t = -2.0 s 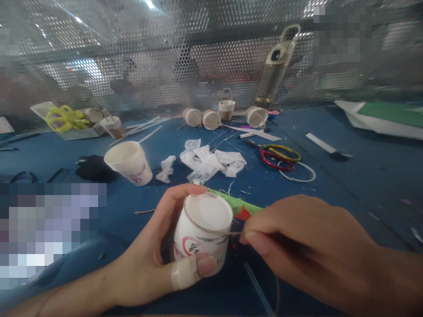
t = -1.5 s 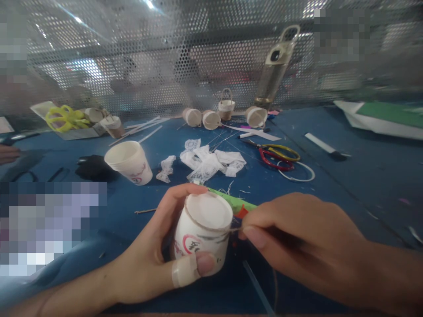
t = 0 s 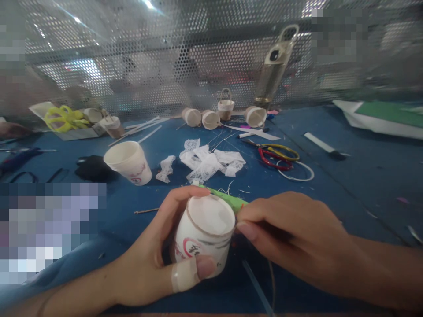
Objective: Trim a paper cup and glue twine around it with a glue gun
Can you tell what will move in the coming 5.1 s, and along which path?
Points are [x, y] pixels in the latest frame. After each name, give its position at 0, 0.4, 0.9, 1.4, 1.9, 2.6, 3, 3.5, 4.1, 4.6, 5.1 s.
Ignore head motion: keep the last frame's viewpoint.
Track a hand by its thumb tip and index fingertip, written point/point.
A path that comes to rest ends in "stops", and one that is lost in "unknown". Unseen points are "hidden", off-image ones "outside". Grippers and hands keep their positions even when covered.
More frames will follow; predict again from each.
white printed paper cup: [205, 235] [205, 236] [203, 236] [203, 227] [204, 232] [195, 224] [186, 205] [162, 198] [145, 202] [175, 205] [187, 212]
brown jute twine: [233, 230] [232, 230] [227, 230] [227, 232] [227, 236] [224, 255] [209, 242] [178, 252] [156, 264] [185, 252] [209, 250]
dark blue glue gun: [241, 247] [241, 247] [241, 247] [241, 247] [241, 247] [241, 247] [241, 247] [228, 236] [244, 230] [297, 222] hidden
left hand: [212, 268]/[209, 197] [213, 271]/[212, 197] [216, 267]/[208, 192] [213, 255]/[212, 195] [220, 260]/[216, 209] [211, 255]/[205, 199] [195, 218]/[193, 180] [147, 213]/[158, 171] [137, 213]/[150, 159] [159, 210]/[177, 178] [200, 219]/[198, 188]
right hand: [239, 219]/[239, 232] [239, 222]/[237, 233] [235, 221]/[235, 234] [234, 224]/[235, 233] [232, 232]/[235, 239] [237, 211]/[236, 218] [261, 231]/[238, 215] [268, 243]/[240, 225] [249, 233]/[247, 222] [267, 211]/[270, 212] [280, 233]/[280, 246]

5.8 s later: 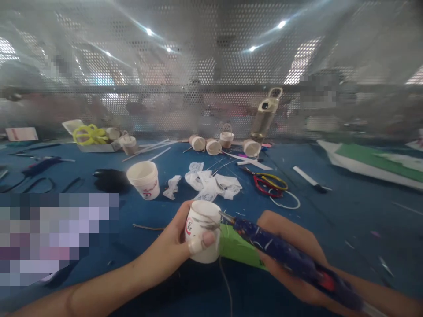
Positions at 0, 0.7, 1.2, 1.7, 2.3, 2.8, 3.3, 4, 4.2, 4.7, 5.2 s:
white printed paper cup: [204, 230] [208, 216] [205, 231] [205, 225] [205, 224] [205, 223] [203, 221] stops
dark blue glue gun: [291, 257] [315, 235] [296, 255] [289, 249] [286, 250] [283, 252] [286, 253] [290, 257] stops
left hand: [216, 232]/[211, 211] [219, 214]/[213, 199] [213, 226]/[214, 208] [213, 218]/[214, 206] [211, 219]/[213, 205] [212, 221]/[213, 205] [217, 223]/[211, 204] [220, 225]/[209, 202] [219, 226]/[208, 201] [222, 229]/[208, 202] [217, 224]/[209, 201]
right hand: [264, 252]/[273, 254] [269, 219]/[285, 237] [265, 245]/[276, 250] [261, 241]/[274, 245] [261, 241]/[273, 247] [260, 239]/[276, 246] [263, 241]/[279, 247] [263, 246]/[281, 248] stops

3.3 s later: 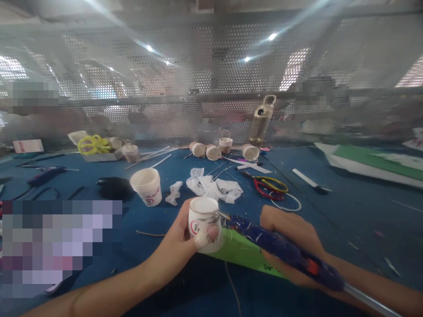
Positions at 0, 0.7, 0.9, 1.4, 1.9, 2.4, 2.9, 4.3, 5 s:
brown jute twine: [226, 265] [227, 266] [227, 266] [227, 263] [227, 262] [226, 262] [225, 260] [223, 259] [221, 258]
dark blue glue gun: [284, 249] [286, 252] [286, 252] [288, 253] [288, 253] [289, 255] [290, 255] [291, 255] [292, 260]
left hand: [219, 224]/[212, 207] [222, 226]/[211, 205] [221, 228]/[209, 205] [223, 230]/[209, 205] [219, 226]/[211, 204] [219, 226]/[210, 202] [217, 226]/[208, 203] [212, 226]/[206, 201] [213, 228]/[207, 200]

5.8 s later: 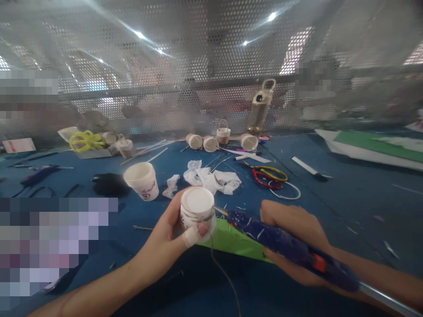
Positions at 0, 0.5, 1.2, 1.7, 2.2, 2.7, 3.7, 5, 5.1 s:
white printed paper cup: [198, 214] [198, 214] [199, 215] [198, 213] [187, 205] [188, 209] [198, 220] stops
brown jute twine: [212, 252] [211, 252] [207, 251] [205, 250] [196, 251] [197, 255] [211, 253] [228, 235] [229, 235]
dark blue glue gun: [288, 247] [289, 247] [289, 249] [285, 240] [243, 243] [237, 241] [233, 257] stops
left hand: [205, 223]/[201, 192] [204, 221]/[198, 187] [205, 221]/[200, 191] [204, 219]/[200, 192] [192, 210]/[187, 182] [196, 214]/[192, 186] [213, 236]/[203, 197] [216, 233]/[200, 198] [216, 233]/[200, 199]
right hand: [263, 240]/[283, 242] [261, 239]/[283, 240] [262, 241]/[282, 242] [262, 234]/[279, 237] [249, 241]/[242, 236] [246, 237]/[231, 230] outside [249, 247]/[246, 258] [251, 243]/[245, 256]

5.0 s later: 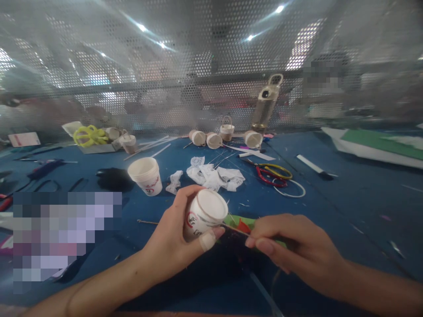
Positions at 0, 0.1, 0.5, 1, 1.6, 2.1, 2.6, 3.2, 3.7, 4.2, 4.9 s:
white printed paper cup: [206, 216] [206, 216] [206, 217] [205, 219] [208, 223] [209, 224] [211, 228] [213, 231] [215, 235] [217, 239] [218, 243]
brown jute twine: [235, 230] [235, 230] [237, 228] [238, 227] [240, 226] [240, 227] [241, 230] [242, 231] [244, 233] [245, 237] [245, 244]
left hand: [222, 228]/[205, 193] [222, 228]/[205, 194] [223, 227]/[205, 194] [223, 231]/[205, 195] [226, 238]/[209, 199] [227, 240]/[211, 201] [229, 245]/[214, 204] [231, 251]/[218, 208] [234, 258]/[222, 211] [234, 266]/[223, 214] [237, 270]/[227, 218]
right hand: [257, 242]/[252, 253] [259, 238]/[252, 251] [260, 229]/[251, 247] [262, 224]/[256, 246] [256, 222]/[256, 250] [253, 220]/[255, 252] [250, 219]/[254, 250] [251, 220]/[256, 249] [251, 221]/[257, 252] [250, 223]/[255, 252] [248, 225]/[254, 253]

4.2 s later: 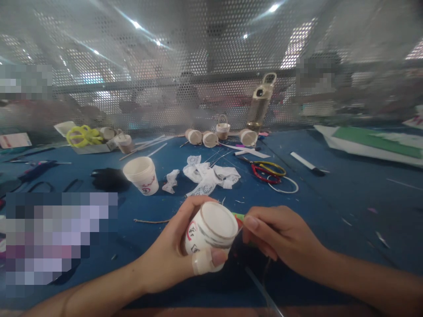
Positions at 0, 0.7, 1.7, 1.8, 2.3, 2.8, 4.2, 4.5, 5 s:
white printed paper cup: [211, 234] [212, 238] [217, 243] [217, 243] [217, 247] [205, 235] [179, 217] [185, 218] [192, 219]
brown jute twine: [238, 232] [237, 238] [242, 238] [241, 239] [243, 241] [241, 248] [198, 246] [208, 244] [217, 243]
dark blue glue gun: [239, 251] [239, 251] [239, 251] [239, 251] [239, 251] [239, 251] [245, 211] [279, 227] [287, 234]
left hand: [226, 259]/[217, 210] [229, 263]/[220, 214] [228, 265]/[221, 213] [230, 265]/[221, 216] [228, 264]/[224, 218] [215, 251]/[213, 199] [167, 214]/[182, 186] [181, 214]/[191, 191] [194, 214]/[199, 194]
right hand: [242, 217]/[248, 246] [240, 220]/[247, 247] [245, 235]/[241, 243] [244, 236]/[242, 244] [246, 236]/[243, 243] [237, 232]/[240, 242] [244, 214]/[242, 212] [251, 225]/[253, 221] [260, 234]/[266, 236]

